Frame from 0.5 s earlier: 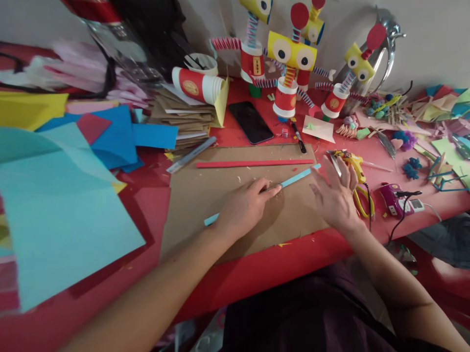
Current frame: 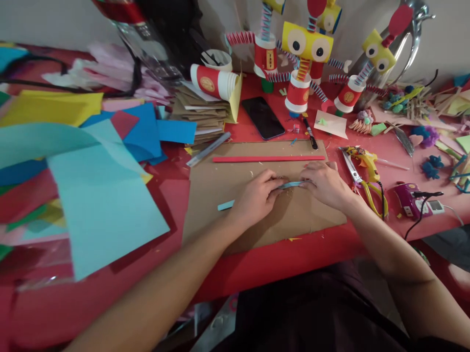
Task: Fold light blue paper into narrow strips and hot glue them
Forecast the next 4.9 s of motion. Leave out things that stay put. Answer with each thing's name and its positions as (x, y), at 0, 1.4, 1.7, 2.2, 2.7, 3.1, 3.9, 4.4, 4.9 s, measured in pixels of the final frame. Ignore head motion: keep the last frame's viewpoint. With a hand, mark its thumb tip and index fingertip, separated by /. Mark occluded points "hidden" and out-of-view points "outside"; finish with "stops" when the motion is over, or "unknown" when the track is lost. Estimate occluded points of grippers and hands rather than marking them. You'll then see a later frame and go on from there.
yellow hot glue gun: (366, 161) (366, 161) (366, 161) (366, 161) (366, 161) (366, 161) (364, 156) (387, 149) (345, 193)
narrow folded light blue paper strip: (279, 187) (276, 195) (273, 187) (239, 162) (280, 177) (279, 178) (282, 185) stops
left hand: (277, 187)/(289, 183) (276, 195)/(280, 199) (276, 188)/(274, 191) (249, 162)/(239, 169) (222, 150)/(210, 156) (263, 179)/(273, 175) (272, 189)/(293, 183) (278, 186)/(293, 183) (277, 187)/(291, 183)
right hand: (300, 183)/(299, 187) (292, 193)/(292, 195) (341, 164)/(340, 172) (258, 188)/(250, 186) (292, 181)/(288, 188) (296, 174)/(290, 178) (355, 171)/(349, 164) (370, 165)/(376, 161) (337, 204)/(336, 195)

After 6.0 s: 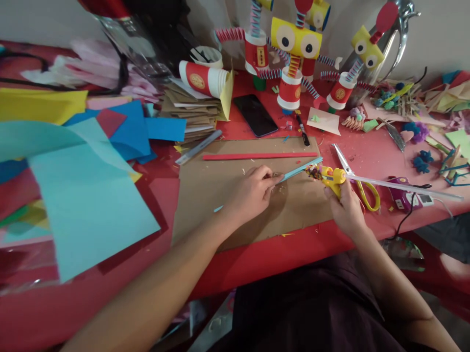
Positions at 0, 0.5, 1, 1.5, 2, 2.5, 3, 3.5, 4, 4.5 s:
yellow hot glue gun: (331, 177) (343, 168) (370, 149) (367, 157) stops
narrow folded light blue paper strip: (273, 183) (273, 182) (274, 182) (272, 183) (272, 183) (268, 183) (269, 181) (269, 182) (269, 182) (268, 171)
left hand: (270, 184)/(284, 180) (269, 184)/(284, 179) (269, 184)/(286, 179) (266, 188)/(284, 182) (265, 187)/(286, 181) (260, 187)/(284, 180) (262, 187)/(287, 179) (263, 188)/(287, 179) (263, 187)/(286, 179) (280, 178)/(291, 168)
right hand: (326, 189)/(328, 183) (335, 180)/(338, 173) (362, 149)/(364, 158) (294, 190)/(287, 181) (323, 168)/(317, 165) (309, 173)/(304, 178) (308, 173)/(303, 178) (309, 171)/(308, 175) (313, 172)/(307, 174) (311, 170)/(308, 170)

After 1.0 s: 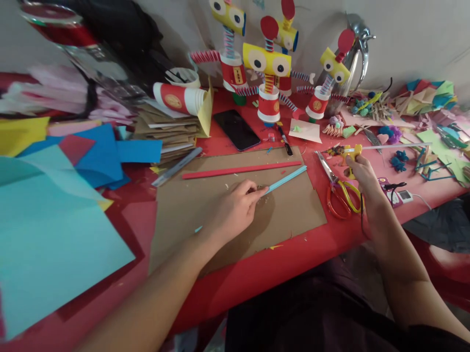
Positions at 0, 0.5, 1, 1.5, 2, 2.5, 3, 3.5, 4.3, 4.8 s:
narrow folded light blue paper strip: (258, 195) (258, 196) (257, 196) (253, 195) (254, 194) (254, 194) (254, 195) (253, 184) (246, 201) (247, 203)
left hand: (254, 197)/(271, 190) (251, 202)/(270, 193) (250, 200)/(271, 192) (245, 201)/(269, 191) (247, 201)/(273, 190) (248, 202)/(273, 190) (248, 201)/(272, 190) (264, 189)/(275, 179) (280, 183)/(278, 191) (284, 179)/(278, 190)
right hand: (342, 154)/(345, 162) (280, 200)/(273, 192) (307, 175)/(301, 173) (294, 182)/(290, 187) (293, 182)/(289, 187) (293, 180)/(293, 184) (298, 180)/(293, 182) (296, 178)/(293, 179) (284, 174)/(288, 174) (284, 172)/(288, 179)

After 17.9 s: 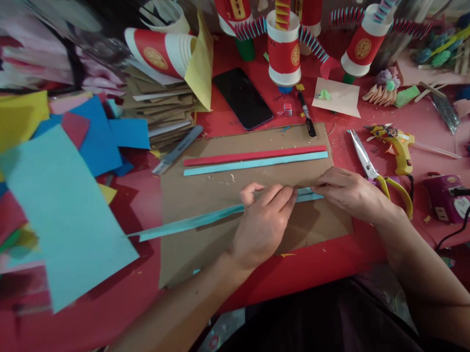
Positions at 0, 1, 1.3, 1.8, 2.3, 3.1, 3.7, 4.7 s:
wide light blue paper strip: (234, 210) (233, 209) (238, 206) (241, 202) (238, 204) (254, 199) stops
left hand: (284, 201)/(302, 198) (285, 198)/(298, 197) (290, 193)/(299, 191) (276, 189)/(287, 189) (277, 197)/(283, 195) (249, 204)/(267, 199) (201, 217)/(231, 206) (256, 226)/(256, 196)
right hand: (320, 191)/(313, 197) (311, 201)/(300, 198) (317, 199)/(300, 191) (301, 214)/(293, 190) (294, 213)/(290, 186) (294, 213)/(290, 188) (298, 212)/(286, 185) (299, 211)/(288, 186)

